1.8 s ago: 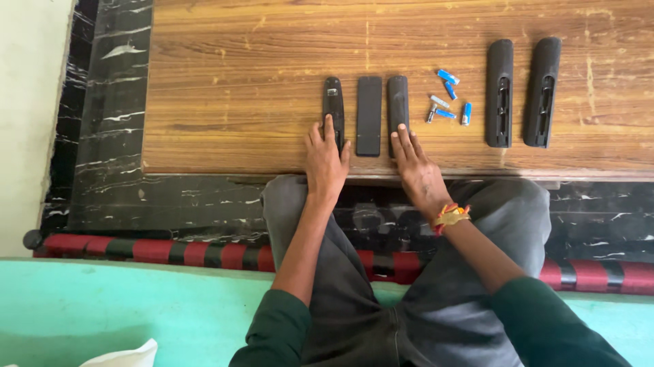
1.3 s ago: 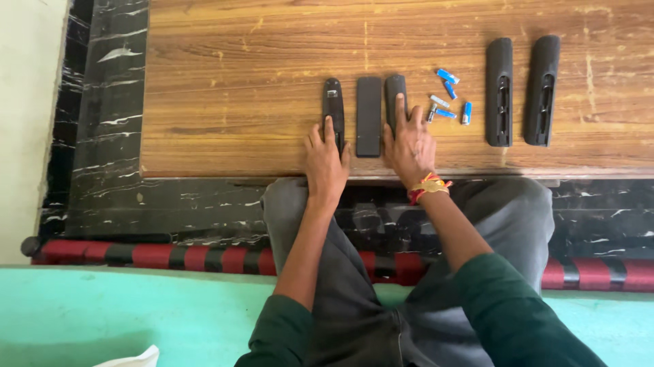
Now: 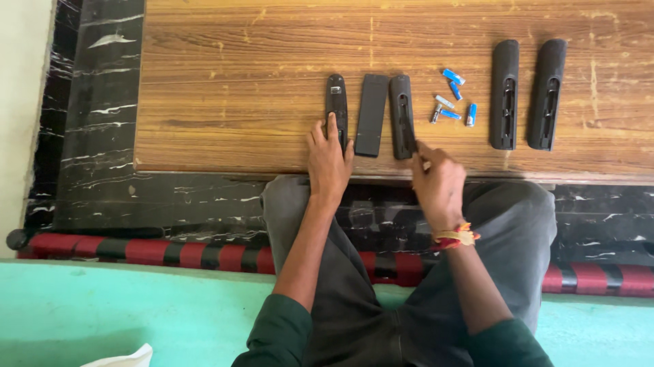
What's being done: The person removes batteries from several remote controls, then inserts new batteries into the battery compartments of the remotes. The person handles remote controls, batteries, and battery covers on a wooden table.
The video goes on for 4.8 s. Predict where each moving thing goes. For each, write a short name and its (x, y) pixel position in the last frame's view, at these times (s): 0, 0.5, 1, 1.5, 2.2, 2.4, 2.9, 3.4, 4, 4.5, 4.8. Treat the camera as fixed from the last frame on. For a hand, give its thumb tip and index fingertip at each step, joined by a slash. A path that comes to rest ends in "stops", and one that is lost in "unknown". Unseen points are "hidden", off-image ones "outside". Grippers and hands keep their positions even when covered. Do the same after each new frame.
long narrow black battery cover: (409, 133) (422, 73) stops
square black battery cover: (367, 146) (367, 146) hidden hidden (388, 62) (387, 47) stops
left hand: (352, 142)/(329, 113) (352, 142)/(329, 114) (351, 144)/(329, 114) (351, 147)/(326, 117) (352, 147)/(325, 116) (351, 145)/(324, 114) (352, 152)/(322, 115) (354, 158)/(325, 120) stops
right hand: (414, 153)/(420, 137) (430, 121)/(430, 117) (369, 159)/(362, 128) (368, 165)/(362, 138) (409, 46)/(407, 50) (440, 75)/(442, 65) (482, 125)/(481, 118) (473, 124)/(474, 116) (446, 135)/(449, 110) (461, 91)/(466, 89) (457, 98)/(463, 91)

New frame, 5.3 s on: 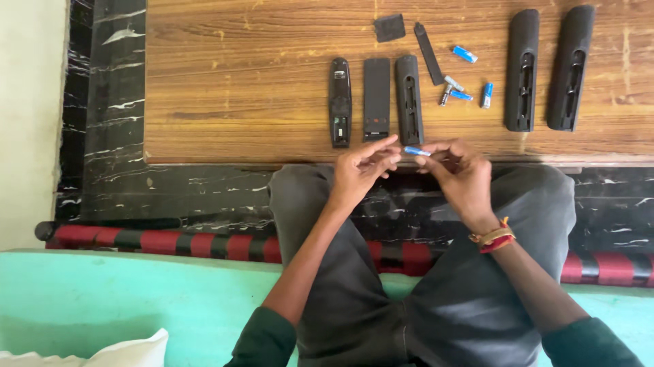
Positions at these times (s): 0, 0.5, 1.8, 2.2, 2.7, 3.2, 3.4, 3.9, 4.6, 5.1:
slim blue battery: (416, 151) (406, 150) (410, 153) (405, 152) (404, 155) (409, 161) (406, 163) (403, 149) (405, 157) (403, 148)
left hand: (394, 158)/(394, 135) (392, 156)/(396, 144) (392, 160)/(396, 147) (390, 157)/(394, 144) (396, 161)/(398, 144) (404, 169)/(404, 155) (405, 170)/(406, 155) (393, 155)/(393, 142) (401, 167)/(402, 154) (393, 154)/(394, 145)
right hand: (421, 157)/(425, 148) (418, 156)/(416, 143) (412, 160)/(410, 150) (412, 162)/(412, 148) (410, 162)/(410, 150) (406, 170)/(403, 155) (407, 169)/(404, 155) (414, 155)/(412, 144) (408, 163)/(407, 152) (415, 154)/(417, 150)

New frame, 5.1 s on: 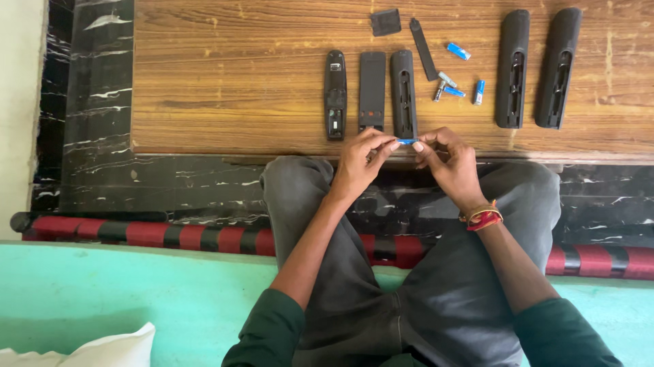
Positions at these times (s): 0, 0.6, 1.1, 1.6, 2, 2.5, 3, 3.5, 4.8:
slim blue battery: (406, 141) (409, 145) (402, 142) (370, 130) stops
left hand: (396, 145)/(397, 136) (401, 152)/(399, 146) (376, 139)/(366, 138) (361, 139)/(356, 124) (363, 140)/(357, 123) (365, 145)/(358, 123) (362, 145)/(357, 123) (363, 144)/(351, 122) (373, 141)/(350, 116)
right hand: (417, 147)/(419, 143) (421, 143)/(416, 137) (415, 137)/(414, 133) (383, 125)/(385, 124) (384, 124)/(387, 123) (378, 134)/(384, 124) (376, 150)/(383, 121) (383, 152)/(385, 134) (421, 129)/(430, 118)

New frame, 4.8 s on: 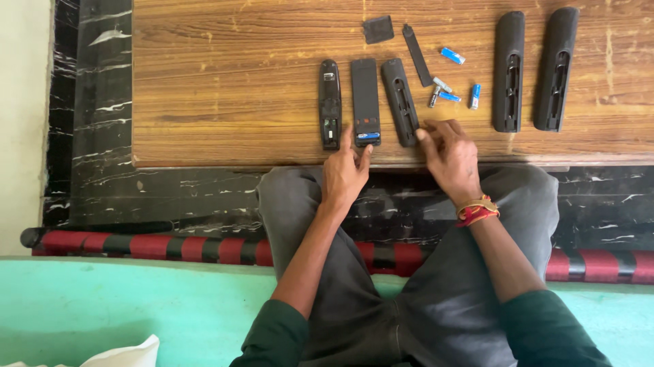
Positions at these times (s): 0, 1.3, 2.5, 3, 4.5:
slim blue battery: (450, 97) (450, 105) (393, 159) (395, 150) (394, 150)
left hand: (371, 148)/(348, 124) (380, 159)/(369, 147) (392, 172)/(389, 161) (384, 165)/(378, 146) (382, 158)/(383, 145)
right hand: (418, 135)/(426, 124) (455, 118)/(458, 113) (399, 158)/(394, 149) (405, 154)/(397, 146) (407, 154)/(403, 144)

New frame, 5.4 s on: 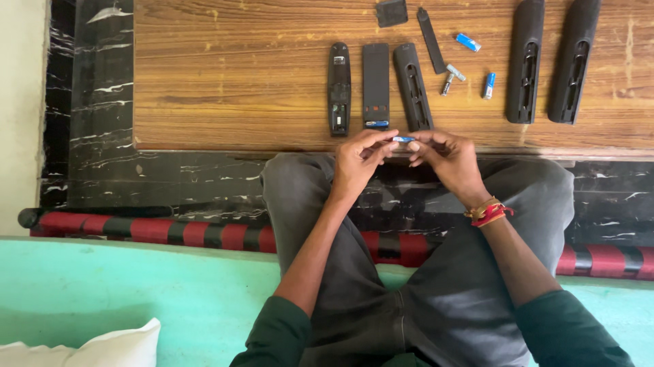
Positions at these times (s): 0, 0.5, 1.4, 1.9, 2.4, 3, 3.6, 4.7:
slim blue battery: (403, 139) (401, 146) (404, 141) (404, 137) (394, 140) (376, 127) stops
left hand: (395, 145)/(396, 131) (402, 152)/(403, 136) (395, 148)/(400, 136) (392, 143)/(395, 131) (391, 145)/(390, 127) (365, 137)/(372, 121) (368, 137)/(382, 120) (378, 142)/(369, 124)
right hand: (414, 145)/(409, 136) (407, 152)/(400, 143) (411, 144)/(409, 135) (417, 140)/(415, 131) (401, 155)/(402, 148) (394, 156)/(399, 156) (405, 135)/(406, 128) (394, 143)/(397, 125)

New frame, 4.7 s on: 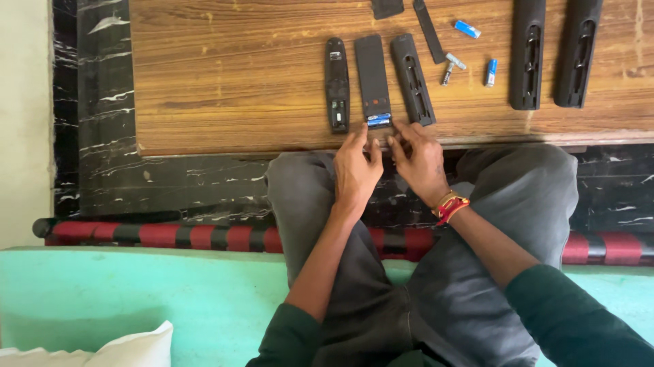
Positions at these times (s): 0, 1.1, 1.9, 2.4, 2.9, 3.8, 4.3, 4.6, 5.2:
black and silver battery: (448, 74) (448, 74) (448, 74) (448, 74) (448, 74) (452, 111) (466, 102) (464, 101) hidden
left hand: (376, 140)/(366, 121) (374, 165)/(365, 145) (350, 122)/(321, 91) (354, 126)/(328, 97) (353, 130)/(327, 96) (353, 130)/(323, 99) (356, 132)/(314, 101) stops
right hand: (393, 139)/(395, 121) (406, 135)/(407, 129) (414, 131)/(432, 95) (411, 130)/(431, 94) (470, 96)/(475, 87) (454, 121)/(458, 107) (457, 110)/(465, 93) (455, 108)/(465, 92) (452, 107)/(460, 98)

